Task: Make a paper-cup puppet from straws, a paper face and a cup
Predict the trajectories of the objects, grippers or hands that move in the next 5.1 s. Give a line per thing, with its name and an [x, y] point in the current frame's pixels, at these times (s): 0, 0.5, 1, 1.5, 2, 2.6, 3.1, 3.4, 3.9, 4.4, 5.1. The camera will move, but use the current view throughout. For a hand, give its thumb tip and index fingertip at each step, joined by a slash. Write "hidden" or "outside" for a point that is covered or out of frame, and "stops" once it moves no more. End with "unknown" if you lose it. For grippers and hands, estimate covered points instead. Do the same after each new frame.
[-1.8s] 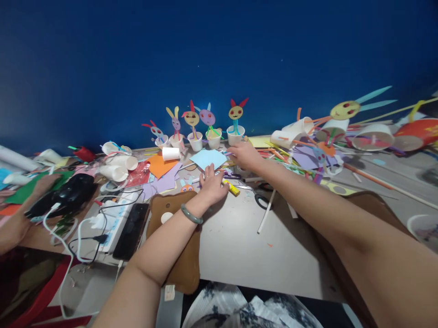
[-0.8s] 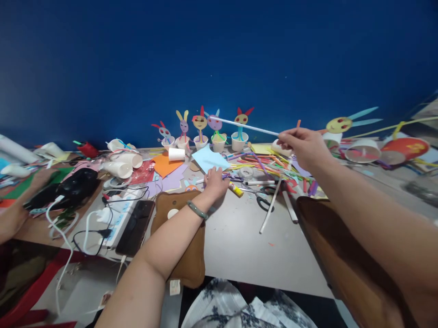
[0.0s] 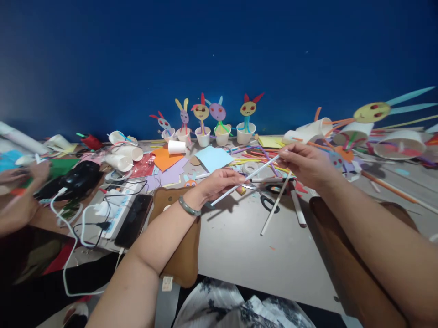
light blue straw: [245, 180] [256, 175] [260, 172] [240, 157] [238, 190] [236, 198] [232, 198] [233, 198] [235, 199] stops
left hand: [250, 179]/[244, 183] [254, 185]/[250, 189] [256, 187]/[250, 192] [213, 154]/[219, 150] [229, 155]/[222, 165] [244, 174]/[238, 172] [238, 166]/[234, 172] [238, 168]/[235, 172] [241, 167]/[235, 172] [242, 169]/[236, 173] [244, 170]/[236, 174]
right hand: [277, 153]/[280, 156] [288, 139]/[288, 149] [278, 145]/[281, 155] [265, 164]/[272, 168] [260, 163]/[265, 171] [260, 165]/[253, 163] [268, 156]/[266, 157] [262, 165]/[265, 167] [261, 164]/[265, 166] unknown

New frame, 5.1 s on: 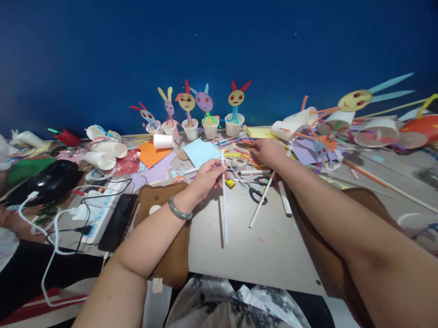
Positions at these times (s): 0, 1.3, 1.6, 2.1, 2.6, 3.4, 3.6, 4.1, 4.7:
short pink strip: hidden hidden hidden [245, 148] [251, 145] [262, 141] [262, 141] [255, 145] [265, 137]
right hand: [251, 149]/[252, 148] [252, 156]/[253, 154] [252, 155]/[252, 154] [251, 155]/[256, 159] unknown

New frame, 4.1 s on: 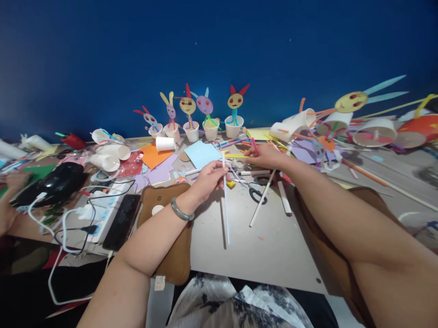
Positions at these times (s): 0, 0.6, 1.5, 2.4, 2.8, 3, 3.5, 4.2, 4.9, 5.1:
light blue straw: [226, 197] [226, 197] [222, 207] [226, 195] [226, 193] [230, 197] [229, 193] [231, 193] [232, 197] [231, 198]
yellow strip: [237, 158] [238, 150] [235, 186] [222, 167] [224, 169] [224, 169] [227, 170] [226, 171] [229, 174] [229, 173]
yellow strip: hidden hidden hidden hidden hidden [240, 156] [241, 156] [235, 167] [232, 167] [232, 169]
short pink strip: [255, 147] [264, 139] [262, 149] [251, 136] [249, 145] hidden hidden hidden hidden hidden
left hand: [234, 166]/[227, 168] [229, 167]/[226, 169] [245, 176]/[238, 182] [227, 160]/[218, 168] [232, 163]/[221, 171] [231, 163]/[228, 169] [233, 165]/[231, 172] [236, 164]/[235, 174] [240, 168]/[235, 178] [241, 169]/[234, 179]
right hand: [244, 159]/[246, 160] [247, 151]/[250, 155] [245, 173]/[249, 175] [242, 146]/[250, 150] [246, 150]/[255, 156] [256, 159]/[262, 160] [259, 164]/[262, 163] [232, 163]/[241, 160] stops

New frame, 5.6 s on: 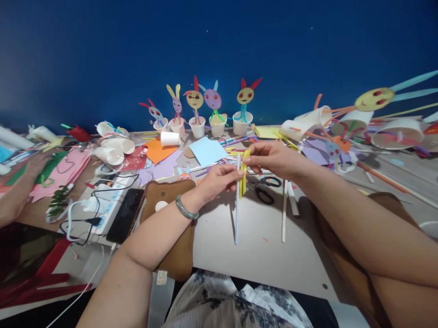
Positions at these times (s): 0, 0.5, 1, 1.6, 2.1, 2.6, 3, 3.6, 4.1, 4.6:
yellow strip: [245, 169] [245, 168] [245, 168] [245, 167] [241, 171] [240, 174] [242, 176] [245, 178] stops
left hand: [250, 171]/[241, 180] [247, 167]/[242, 177] [248, 167]/[242, 177] [249, 164]/[243, 177] [247, 167]/[243, 182] [248, 169]/[244, 182] [248, 172]/[247, 183] [252, 173]/[249, 183] [253, 173]/[249, 184] [245, 174]/[253, 181]
right hand: [241, 160]/[246, 164] [242, 158]/[248, 161] [241, 156]/[250, 161] [242, 157]/[249, 162] [236, 163]/[246, 166] [237, 162]/[247, 165] [238, 164]/[246, 166] stops

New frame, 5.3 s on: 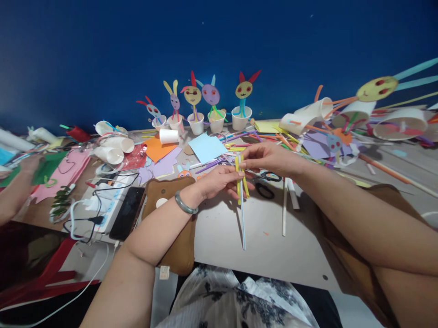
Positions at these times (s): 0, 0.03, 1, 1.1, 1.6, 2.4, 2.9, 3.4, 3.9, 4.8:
light blue straw: [242, 201] [242, 201] [242, 203] [242, 202] [241, 202] [236, 196] [235, 195] [237, 195] [234, 195] [221, 187]
yellow strip: [238, 179] [238, 179] [238, 180] [238, 179] [236, 179] [232, 174] [230, 172] [233, 173] [231, 173] [225, 167]
yellow strip: [245, 177] [245, 177] [245, 178] [244, 177] [243, 176] [238, 172] [236, 170] [240, 171] [237, 171] [230, 165]
black-handled scissors: [262, 184] [262, 184] [262, 184] [262, 184] [262, 184] [262, 184] [258, 183] [260, 182] [261, 179] [268, 157]
left hand: [253, 170]/[251, 180] [253, 171]/[251, 180] [252, 171]/[251, 179] [252, 167]/[249, 177] [248, 170]/[246, 176] [244, 164]/[241, 172] [243, 162]/[236, 170] [249, 164]/[237, 174] [244, 162]/[238, 170] [237, 156]/[236, 163]
right hand: [238, 166]/[242, 168] [238, 166]/[242, 168] [236, 166]/[244, 169] [236, 165]/[244, 168] [235, 164]/[245, 166] [245, 150]/[253, 153] [262, 185]/[265, 181] [266, 186]/[266, 183] [272, 184]/[270, 178] [266, 163]/[272, 159]

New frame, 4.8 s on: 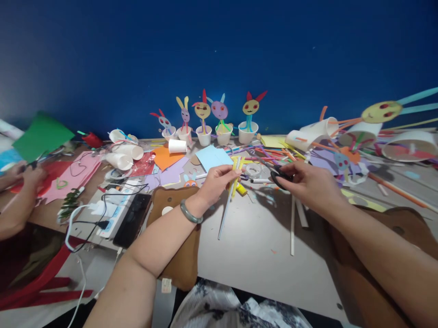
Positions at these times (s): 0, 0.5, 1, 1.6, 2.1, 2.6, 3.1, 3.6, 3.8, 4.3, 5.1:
light blue straw: [228, 200] [227, 202] [224, 204] [222, 201] [218, 202] [218, 202] [218, 202] [219, 203] [219, 202] [220, 202] [243, 216]
yellow strip: [232, 179] [234, 181] [235, 185] [231, 182] [229, 182] [229, 182] [224, 207] [233, 236] stops
yellow strip: [237, 178] [240, 184] [239, 186] [238, 183] [236, 183] [236, 183] [234, 182] [233, 181] [232, 181] [233, 180] [246, 182]
black-handled scissors: [275, 172] [275, 184] [274, 184] [273, 182] [273, 182] [273, 182] [274, 181] [273, 180] [274, 180] [274, 180] [269, 190]
left hand: [245, 169]/[243, 176] [250, 176]/[246, 181] [252, 180]/[247, 185] [249, 174]/[244, 182] [249, 174]/[248, 179] [249, 173]/[244, 181] [248, 170]/[239, 179] [249, 169]/[240, 177] [247, 167]/[241, 174] [246, 167]/[240, 176] [255, 179]/[247, 183]
right hand: [273, 178]/[279, 175] [269, 192]/[275, 191] [270, 195]/[278, 194] [268, 192]/[278, 193] [268, 193]/[279, 193] [268, 193]/[279, 193] [268, 191]/[280, 194] [264, 188]/[280, 193] [265, 189]/[281, 193] [264, 186]/[282, 191] [272, 192]/[279, 193]

